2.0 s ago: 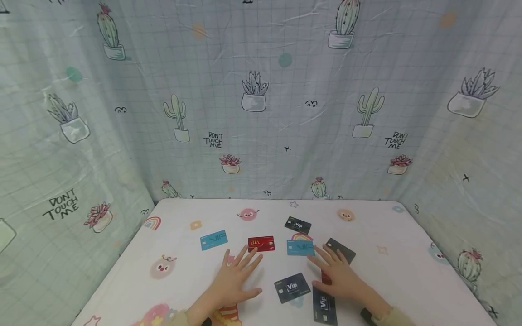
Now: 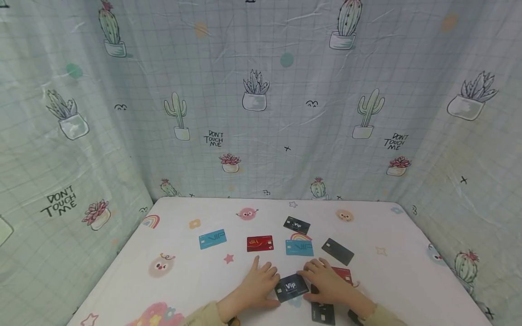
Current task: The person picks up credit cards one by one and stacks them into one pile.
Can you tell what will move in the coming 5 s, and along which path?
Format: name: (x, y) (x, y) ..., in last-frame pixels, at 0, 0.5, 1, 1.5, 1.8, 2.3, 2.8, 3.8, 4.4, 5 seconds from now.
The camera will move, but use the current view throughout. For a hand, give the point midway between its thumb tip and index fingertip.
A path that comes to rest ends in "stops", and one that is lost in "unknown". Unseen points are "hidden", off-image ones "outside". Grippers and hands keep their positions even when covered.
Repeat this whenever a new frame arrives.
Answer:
black VIP card: (291, 288) (291, 287) (292, 286) (292, 286) (292, 286) (291, 287) (291, 287) (282, 283) (276, 282) (269, 277)
left hand: (279, 293) (282, 293) (283, 293) (282, 292) (282, 292) (281, 292) (280, 293) (271, 289) (265, 286) (258, 280)
right hand: (298, 287) (297, 286) (296, 286) (297, 285) (297, 286) (297, 287) (295, 287) (287, 284) (283, 284) (277, 280)

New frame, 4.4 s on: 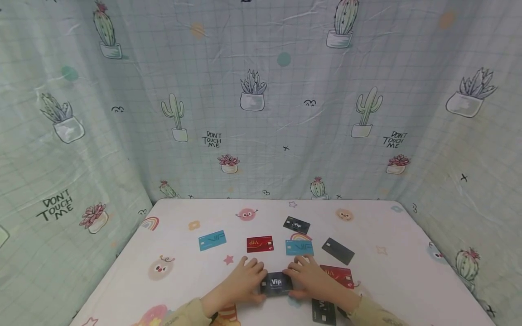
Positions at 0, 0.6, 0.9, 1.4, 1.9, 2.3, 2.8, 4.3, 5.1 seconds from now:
black VIP card: (277, 283) (269, 278) stops
left hand: (265, 288) (258, 281) (256, 279) (254, 278) (254, 279) (255, 278) (255, 278) (256, 276) (273, 287)
right hand: (283, 285) (277, 281) stops

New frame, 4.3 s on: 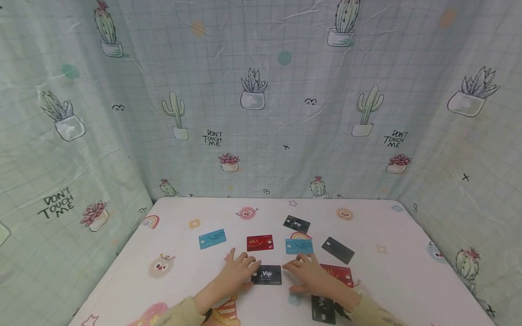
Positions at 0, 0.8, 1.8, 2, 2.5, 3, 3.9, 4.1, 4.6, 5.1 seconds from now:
black VIP card: (323, 304) (323, 304) (323, 304) (323, 304) (323, 304) (323, 304) (309, 302) stops
left hand: (256, 274) (273, 286) (302, 313) (307, 325) outside outside (300, 318) (298, 315) (301, 311) (300, 310)
right hand: (284, 281) (298, 286) (317, 296) (319, 296) (319, 299) (320, 302) (309, 304) (306, 304) (310, 302) (310, 300)

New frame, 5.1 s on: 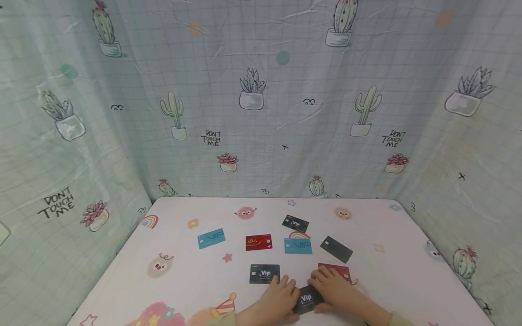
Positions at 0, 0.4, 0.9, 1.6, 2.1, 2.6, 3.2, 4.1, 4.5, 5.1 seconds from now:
black VIP card: (307, 300) (307, 299) (307, 300) (307, 300) (307, 300) (306, 301) (304, 300) (299, 294) (293, 289) (284, 284)
left hand: (298, 309) (298, 308) (297, 308) (298, 309) (299, 308) (299, 308) (297, 307) (289, 298) (283, 293) (273, 287)
right hand: (308, 299) (309, 301) (308, 300) (308, 301) (307, 302) (307, 303) (307, 303) (302, 296) (297, 290) (291, 286)

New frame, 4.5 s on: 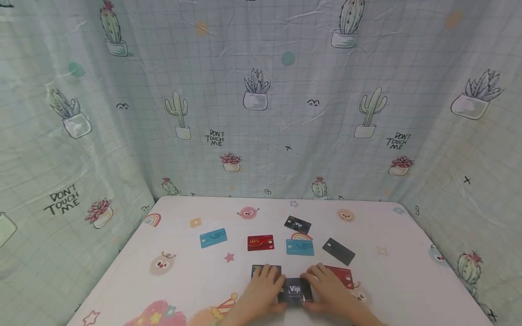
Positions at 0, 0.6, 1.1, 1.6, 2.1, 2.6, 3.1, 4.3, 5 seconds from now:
black VIP card: (294, 291) (285, 285) (277, 280) (270, 275) stops
left hand: (284, 294) (274, 288) (266, 282) (258, 277) stops
right hand: (299, 292) (292, 287) (284, 283) (278, 278) stops

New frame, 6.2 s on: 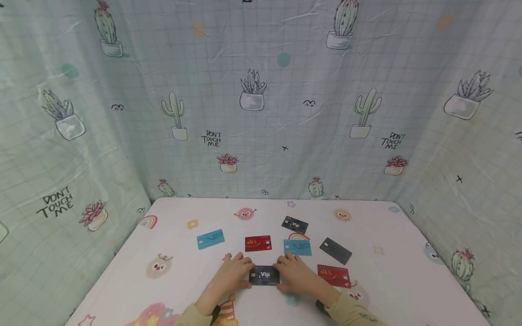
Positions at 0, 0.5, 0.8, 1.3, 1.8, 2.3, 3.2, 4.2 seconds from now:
left hand: (252, 278) (253, 274) (252, 269) (252, 260) (249, 252) (247, 246) stops
right hand: (272, 279) (272, 275) (272, 270) (272, 258) (274, 252) (273, 245) (266, 244) (265, 244)

